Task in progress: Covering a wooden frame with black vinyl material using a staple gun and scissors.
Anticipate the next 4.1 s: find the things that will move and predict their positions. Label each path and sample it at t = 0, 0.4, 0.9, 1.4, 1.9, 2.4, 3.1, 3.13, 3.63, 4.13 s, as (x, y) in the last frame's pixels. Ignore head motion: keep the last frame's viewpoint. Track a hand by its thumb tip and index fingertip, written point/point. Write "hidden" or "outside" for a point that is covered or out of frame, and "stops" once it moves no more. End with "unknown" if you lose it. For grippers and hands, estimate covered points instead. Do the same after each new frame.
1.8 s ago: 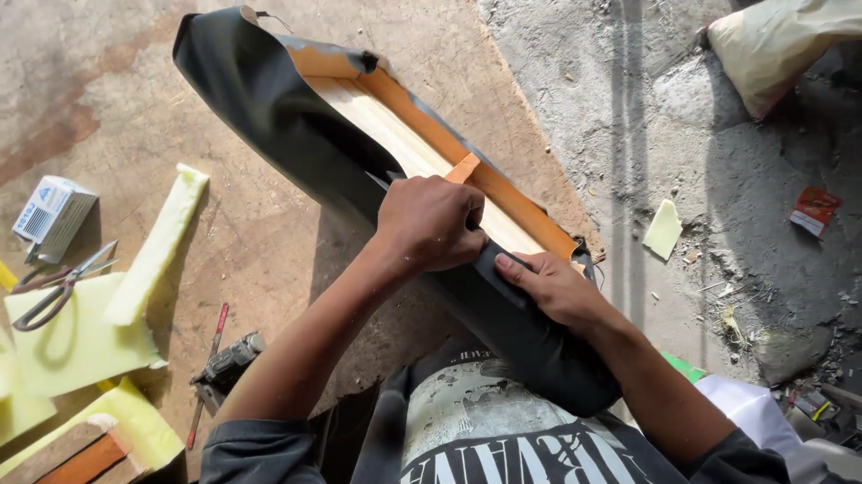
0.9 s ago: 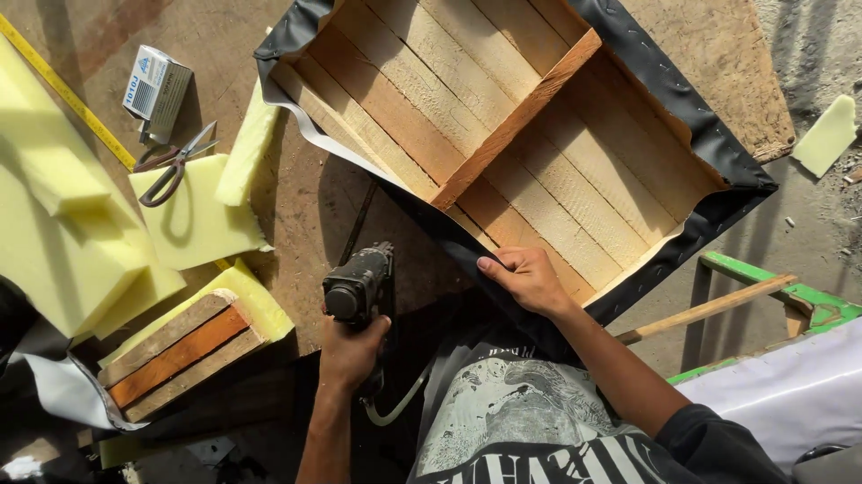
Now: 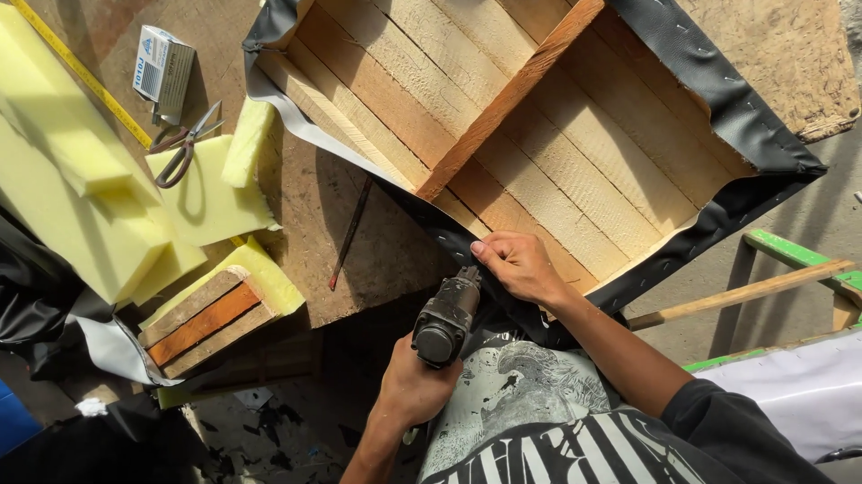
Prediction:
wooden frame covered in black vinyl: (519, 108) (512, 87) (501, 77) (472, 113) (514, 57) (521, 89) (494, 92) (495, 90) (494, 98) (494, 100)
pneumatic staple gun: (447, 319) (400, 291) (383, 252) (365, 249) (365, 249) (365, 249) (388, 251) (390, 256) (413, 317) (437, 350)
left hand: (450, 360)/(450, 352) (415, 317)/(406, 308) (426, 252)/(390, 238) (549, 236)/(547, 196) (655, 184)/(666, 158) (594, 196)/(588, 221) (407, 273)/(375, 249) (399, 281)/(379, 260) (413, 348)/(409, 344) (426, 377)/(423, 365)
right hand: (474, 247)/(501, 276) (465, 248)/(500, 258) (485, 258)/(521, 269) (524, 272)/(555, 283) (615, 231)/(660, 233) (633, 231)/(631, 282) (475, 276)/(496, 298) (474, 275)/(496, 298) (457, 270)/(495, 291) (457, 268)/(492, 294)

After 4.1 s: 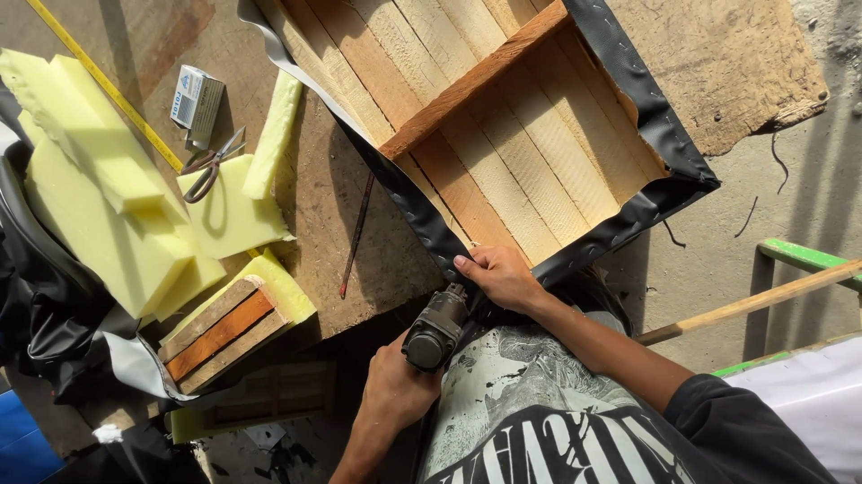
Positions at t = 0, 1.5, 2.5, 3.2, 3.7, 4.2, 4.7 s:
wooden frame covered in black vinyl: (478, 94) (572, 74) (609, 6) (613, 19) (630, 0) (611, 27) outside
pneumatic staple gun: (436, 329) hidden (356, 230) stops
left hand: (428, 364)/(425, 354) (698, 137)/(694, 119) outside outside outside outside outside

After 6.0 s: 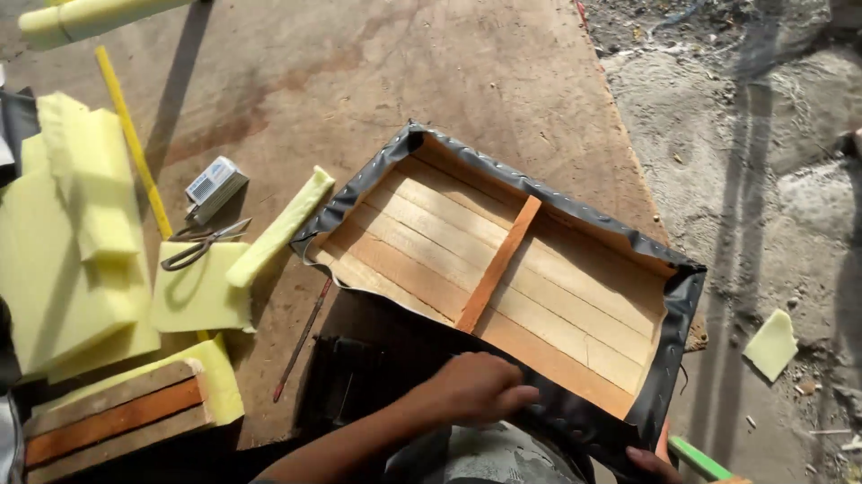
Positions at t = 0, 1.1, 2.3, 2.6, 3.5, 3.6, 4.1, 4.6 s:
wooden frame covered in black vinyl: (501, 276) (426, 201) (423, 201) (436, 192) (553, 315) (562, 310) (535, 259) (535, 275)
pneumatic staple gun: (343, 379) (419, 400) (422, 423) (334, 393) (352, 374) stops
left hand: (537, 397)/(510, 399) (419, 457)/(418, 463) (424, 474)/(421, 468) (360, 402)/(332, 379) (357, 216)/(365, 195) (365, 197)/(371, 182) (374, 130)/(372, 141) (372, 147)/(365, 159)
right hand: (635, 450)/(656, 402) (458, 369)/(465, 375) (500, 333)/(549, 330) (406, 355)/(420, 279) (608, 296)/(626, 252) (498, 247)/(525, 195) (428, 144)/(463, 179) (416, 185)/(448, 203)

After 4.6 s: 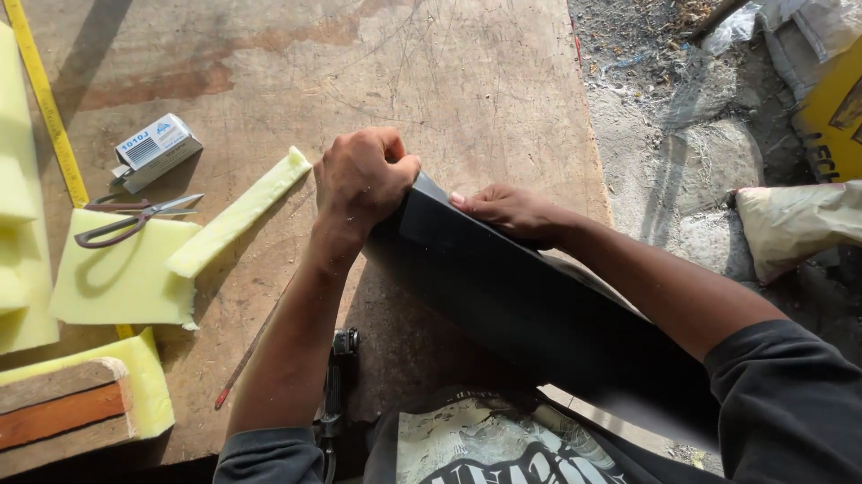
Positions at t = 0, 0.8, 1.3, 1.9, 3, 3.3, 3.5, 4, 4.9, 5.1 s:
wooden frame covered in black vinyl: (566, 316) (486, 347) (492, 352) (492, 358) (494, 353) (491, 341) (495, 348) (491, 353) (491, 360) (491, 353)
pneumatic staple gun: (338, 383) (300, 424) (279, 428) (324, 450) outside (248, 416) (242, 375) (254, 379) (230, 375) (204, 370)
left hand: (410, 158)/(399, 170) (306, 458)/(280, 424) (294, 480)/outside outside outside (258, 467)/(247, 483) (245, 420)/(233, 428) (252, 423)/(255, 431) (234, 415)/(233, 423) (221, 412)/(215, 415)
right hand: (448, 206)/(482, 231) (345, 356)/(369, 375) (324, 343)/(355, 358) (321, 344)/(357, 354) (325, 345)/(351, 342) (309, 318)/(336, 331) (309, 316)/(329, 332) (305, 328)/(325, 337) (314, 316)/(332, 335) (305, 334)/(323, 338)

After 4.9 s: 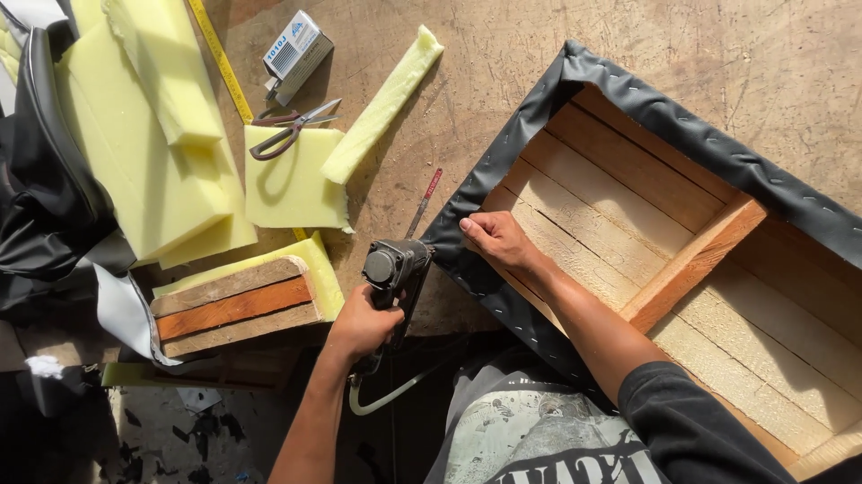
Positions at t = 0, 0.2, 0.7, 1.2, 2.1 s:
wooden frame covered in black vinyl: (680, 276) (684, 266) (670, 252) (700, 249) (702, 257)
pneumatic staple gun: (396, 276) (372, 269) (386, 251) stops
scissors with dark handles: (291, 130) (291, 130) (291, 130) (301, 125) (418, 306)
left hand: (402, 311)/(401, 318) (389, 307)/(385, 309) (340, 184)/(336, 175) (304, 141)/(292, 135) (389, 320)/(403, 285)
right hand: (463, 221)/(481, 240) (456, 239)/(473, 243) (456, 291)/(472, 283) (476, 321)/(490, 311) (502, 325)/(497, 323)

